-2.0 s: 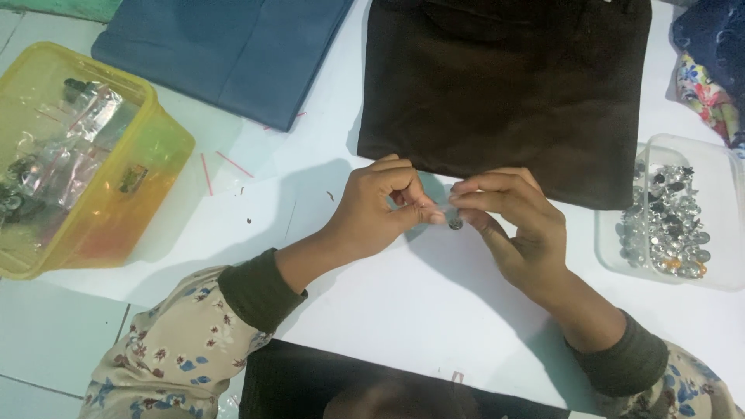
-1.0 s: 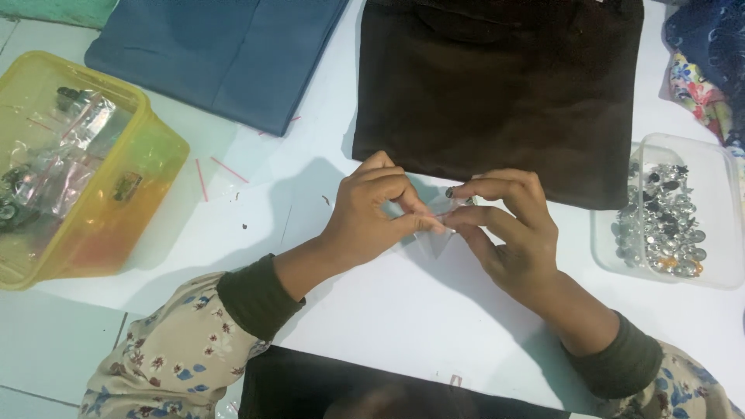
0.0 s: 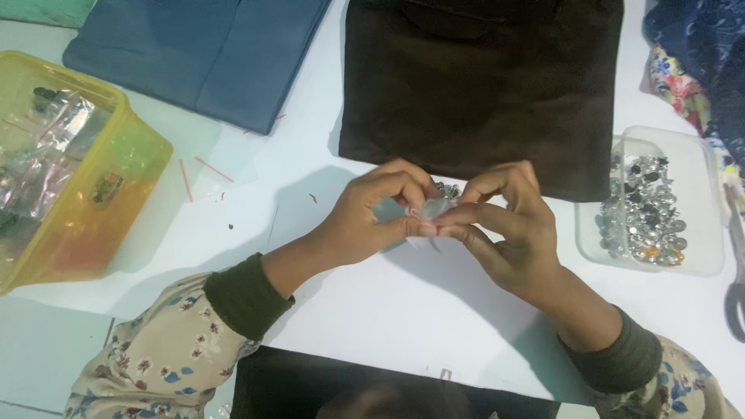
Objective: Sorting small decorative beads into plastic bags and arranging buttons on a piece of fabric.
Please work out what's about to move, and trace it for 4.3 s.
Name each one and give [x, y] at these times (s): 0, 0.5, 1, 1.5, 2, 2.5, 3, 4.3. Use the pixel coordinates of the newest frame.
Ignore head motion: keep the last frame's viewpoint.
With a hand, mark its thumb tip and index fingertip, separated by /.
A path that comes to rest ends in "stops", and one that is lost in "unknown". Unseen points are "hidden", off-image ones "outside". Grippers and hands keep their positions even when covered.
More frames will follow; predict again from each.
small clear zip bag with red strip: [428, 221] [427, 227] [430, 214] [426, 224] [420, 226] [407, 229] [402, 237] [410, 212]
left hand: [439, 229]/[420, 218] [428, 254]/[427, 227] [428, 213]/[414, 209] [420, 217]/[409, 217] [422, 232]/[412, 225] [435, 255]/[442, 193] [432, 262]/[448, 210] [432, 235]/[430, 167]
right hand: [437, 224]/[443, 220] [445, 221]/[447, 220] [452, 203]/[450, 202] [444, 219]/[449, 236] [439, 219]/[437, 222] [434, 239]/[423, 240] [434, 240]/[420, 241] [468, 208]/[467, 200]

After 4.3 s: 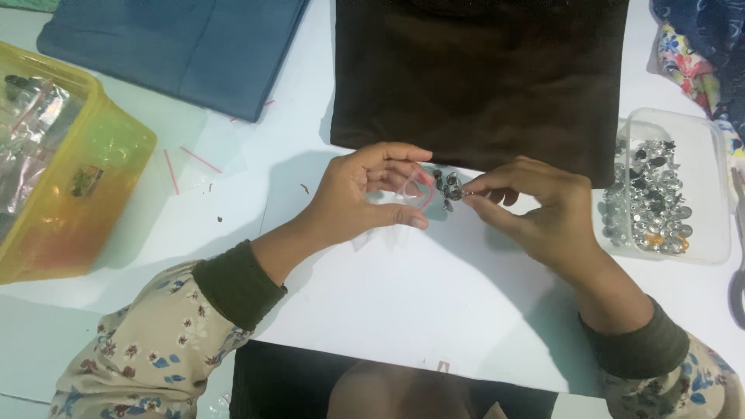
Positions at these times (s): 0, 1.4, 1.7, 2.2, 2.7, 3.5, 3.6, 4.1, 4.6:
small clear zip bag with red strip: [405, 204] [403, 198] [420, 218] [403, 196] [407, 196] [401, 190] [402, 188] [402, 191] [432, 201]
left hand: [428, 228]/[426, 155] [430, 212]/[420, 147] [449, 237]/[442, 171] [427, 199]/[416, 144] [433, 205]/[421, 149] [423, 191]/[412, 139] [421, 189]/[411, 137] [425, 197]/[411, 142] [455, 219]/[446, 157]
right hand: [466, 199]/[465, 190] [457, 197]/[455, 190] [452, 206]/[451, 194] [461, 202]/[460, 194] [463, 197]/[461, 193] [455, 193]/[455, 186] [451, 201]/[448, 192] [452, 204]/[446, 200] [457, 200]/[456, 182]

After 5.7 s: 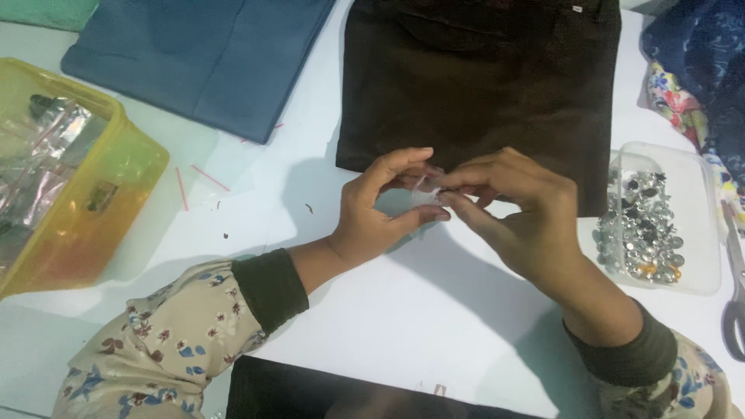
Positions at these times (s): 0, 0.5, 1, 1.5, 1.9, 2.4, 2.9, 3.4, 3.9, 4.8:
small clear zip bag with red strip: [423, 200] [397, 181] [399, 181] [421, 201] [405, 183] [401, 182] [418, 198] [413, 195] [410, 193] [420, 212]
small metal button: hidden hidden hidden hidden [445, 201] [446, 202] [453, 180] hidden hidden hidden
left hand: [446, 218]/[427, 155] [412, 172]/[391, 127] [416, 176]/[392, 127] [442, 215]/[424, 152] [425, 183]/[404, 134] [417, 177]/[397, 131] [440, 204]/[418, 145] [430, 193]/[414, 143] [425, 186]/[411, 140] [438, 208]/[430, 154]
right hand: [440, 197]/[441, 182] [444, 204]/[437, 197] [436, 219]/[434, 213] [447, 191]/[452, 182] [455, 188]/[453, 179] [450, 206]/[448, 198] [456, 183]/[464, 168] [449, 182]/[441, 173] [440, 208]/[435, 204] [443, 217]/[438, 197]

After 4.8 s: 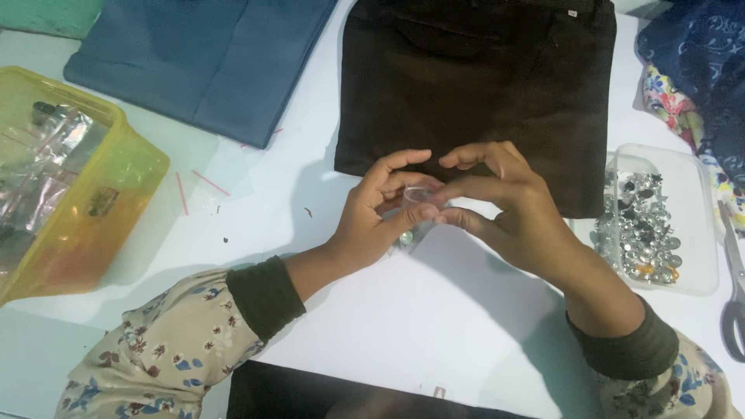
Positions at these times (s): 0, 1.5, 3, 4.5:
larger clear plastic bag of button packets: [38, 166] [38, 166] outside outside
left hand: [434, 210]/[425, 157] [411, 189]/[408, 206] outside [305, 155]/[307, 154]
right hand: [438, 219]/[434, 199] [430, 199]/[435, 175] outside [341, 170]/[337, 156]

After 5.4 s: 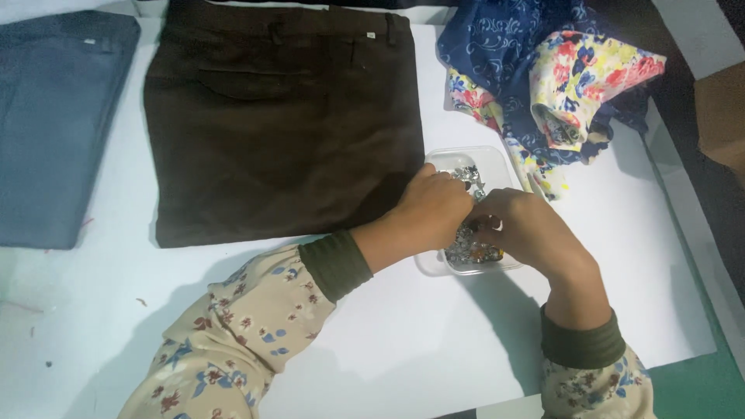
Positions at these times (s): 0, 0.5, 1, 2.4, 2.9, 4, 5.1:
left hand: [450, 215]/[451, 220] [448, 216]/[446, 222] [451, 216]/[452, 217] [448, 191]/[459, 184] [447, 190]/[458, 185] [454, 192]/[463, 189] [282, 274]/[284, 251]
right hand: [475, 236]/[467, 216] [474, 230]/[469, 217] [473, 223]/[472, 216] [478, 201]/[472, 195] [497, 203]/[491, 198] [476, 191]/[476, 184] [300, 260]/[301, 256]

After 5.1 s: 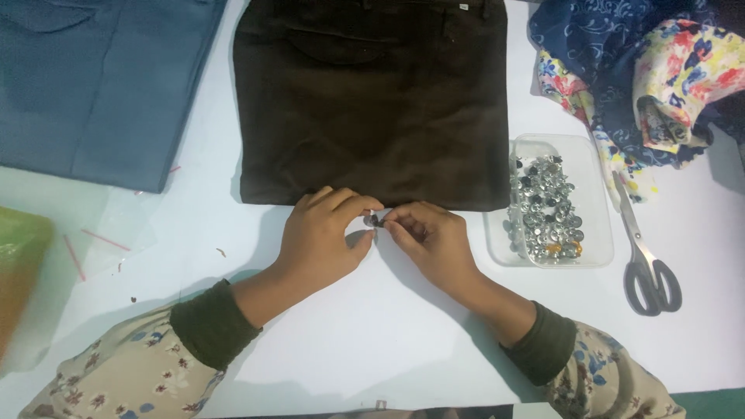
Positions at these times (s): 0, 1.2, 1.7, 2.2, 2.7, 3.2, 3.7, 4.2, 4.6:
dark metal button: hidden hidden hidden hidden hidden [439, 212] [380, 227] stops
left hand: [368, 234]/[375, 211] [519, 191]/[524, 191] [521, 192]/[524, 188] [519, 191]/[525, 187] [539, 178]/[556, 178] [392, 208]/[411, 194] [362, 236]/[370, 222] [369, 236]/[376, 218] [374, 236]/[378, 218]
right hand: [388, 223]/[388, 219] [569, 164]/[568, 154] [562, 175]/[566, 172] [560, 178]/[562, 172] [574, 164]/[574, 157] [437, 219]/[445, 213] [387, 227]/[387, 224] [385, 227]/[387, 222] [392, 228]/[392, 215]

